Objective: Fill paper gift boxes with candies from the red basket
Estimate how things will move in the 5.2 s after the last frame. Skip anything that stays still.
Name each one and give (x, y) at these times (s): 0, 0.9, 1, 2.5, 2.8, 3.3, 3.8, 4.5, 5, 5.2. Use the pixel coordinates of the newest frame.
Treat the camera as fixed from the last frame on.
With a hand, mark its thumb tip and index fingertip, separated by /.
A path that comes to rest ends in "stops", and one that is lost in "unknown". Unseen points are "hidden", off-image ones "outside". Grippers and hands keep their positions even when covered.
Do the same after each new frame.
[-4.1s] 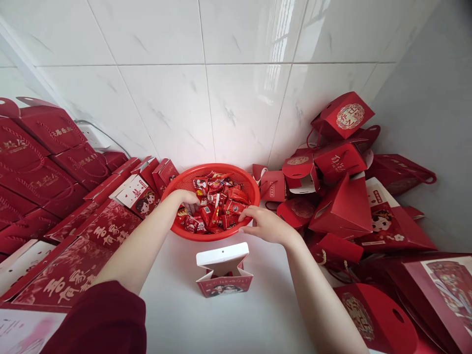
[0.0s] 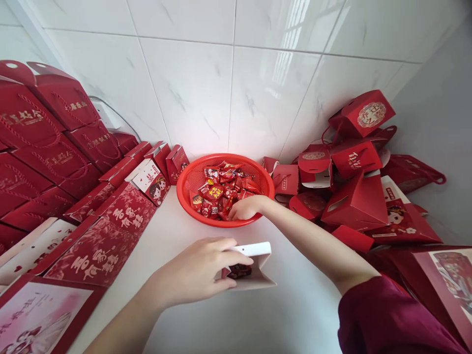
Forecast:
red gift box with bride and groom picture: (249, 267) (247, 265) (247, 265) (252, 263) (252, 263) (252, 260) (246, 265) (245, 261) (242, 256) (244, 267)
red candy with gold ends: hidden hidden hidden (256, 228) (248, 227) (283, 224) (272, 273) hidden hidden hidden
left hand: (235, 282)/(254, 267) (232, 281)/(248, 267) (231, 281)/(248, 267) (248, 228)/(248, 234) (242, 224)/(240, 233) (249, 280)/(257, 263) (244, 283)/(260, 258) (242, 278)/(260, 250) (234, 263)/(231, 230) (234, 254)/(238, 253)
right hand: (236, 220)/(230, 226) (217, 204)/(217, 201) (219, 206)/(216, 201) (258, 239)/(253, 223) (253, 239)/(251, 222) (282, 238)/(287, 221) (291, 271)/(291, 283) (283, 248)/(270, 263) (261, 265)/(258, 225) (265, 259)/(254, 250)

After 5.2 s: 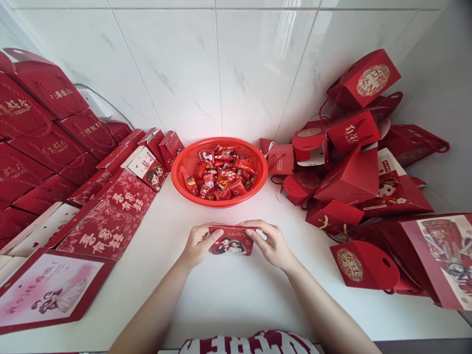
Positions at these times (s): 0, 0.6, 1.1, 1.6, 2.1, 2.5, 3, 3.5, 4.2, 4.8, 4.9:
red gift box with bride and groom picture: (231, 241) (236, 251) (238, 248) (236, 248) (230, 251) (146, 224) (153, 189) (160, 171) (163, 163) stops
left hand: (223, 230)/(228, 230) (222, 222)/(225, 229) (224, 223)/(227, 224) (238, 234)/(236, 236) (217, 239)/(219, 249) (105, 212)/(114, 216) (147, 184)/(143, 186) (157, 165)/(150, 165) (180, 167)/(172, 154) (254, 253)/(263, 234) (254, 252)/(263, 234)
right hand: (250, 233)/(240, 226) (248, 232)/(244, 222) (249, 225)/(245, 232) (242, 234)/(243, 238) (248, 234)/(234, 230) (257, 227)/(248, 226) (251, 231)/(243, 233) (249, 233)/(240, 234) (258, 224)/(247, 221) (435, 118)/(426, 126) (413, 120)/(419, 138)

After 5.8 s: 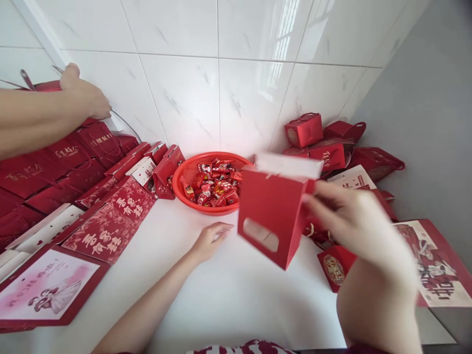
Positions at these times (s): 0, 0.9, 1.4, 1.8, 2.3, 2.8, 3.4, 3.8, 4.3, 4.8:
plain red gift box with window: (274, 211) (227, 240) (225, 245) (228, 241) (228, 237) (226, 233) stops
large red and gold snack packet: hidden hidden hidden hidden hidden hidden (238, 180) (235, 185) (230, 181) (227, 178)
left hand: (229, 232)/(234, 228) (211, 219)/(221, 216) (215, 231)/(219, 236) (212, 232)/(214, 234) (209, 230)/(225, 218) (218, 236)/(234, 222) (219, 234)/(230, 223) (225, 193)/(223, 188) (230, 194)/(228, 187) (222, 190)/(223, 185)
right hand: (304, 198)/(300, 204) (239, 228)/(231, 231) (238, 234)/(224, 230) (247, 225)/(245, 228) (257, 234)/(237, 216) (262, 187)/(252, 183) (237, 174)/(234, 171) (243, 181)/(236, 178) (231, 196)/(235, 186) (236, 187)/(234, 195)

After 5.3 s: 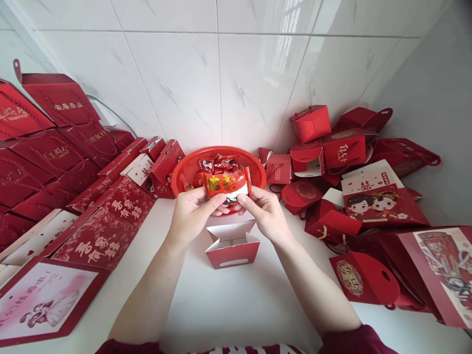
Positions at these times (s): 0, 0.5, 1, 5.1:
large red and gold snack packet: (227, 185) (232, 187) (233, 200) hidden
left hand: (226, 194)/(227, 193) (229, 199)/(233, 202) (228, 206)/(229, 212) (223, 219)/(221, 235)
right hand: (239, 196)/(236, 203) (241, 200)/(239, 209) (248, 199)/(248, 206) (225, 254)/(230, 255)

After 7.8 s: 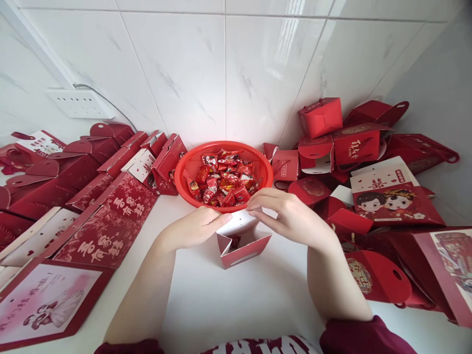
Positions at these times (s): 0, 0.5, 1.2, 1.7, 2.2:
dark red candy packet with white print: hidden hidden hidden (246, 183) (246, 197)
left hand: (232, 213)/(233, 222) (231, 214)/(210, 227) (229, 216)/(208, 225) (237, 212)/(237, 210) (236, 203)/(233, 203)
right hand: (255, 212)/(247, 216) (264, 176)/(259, 180) (251, 181)/(248, 182) (260, 178)/(257, 173) (262, 191)/(259, 186)

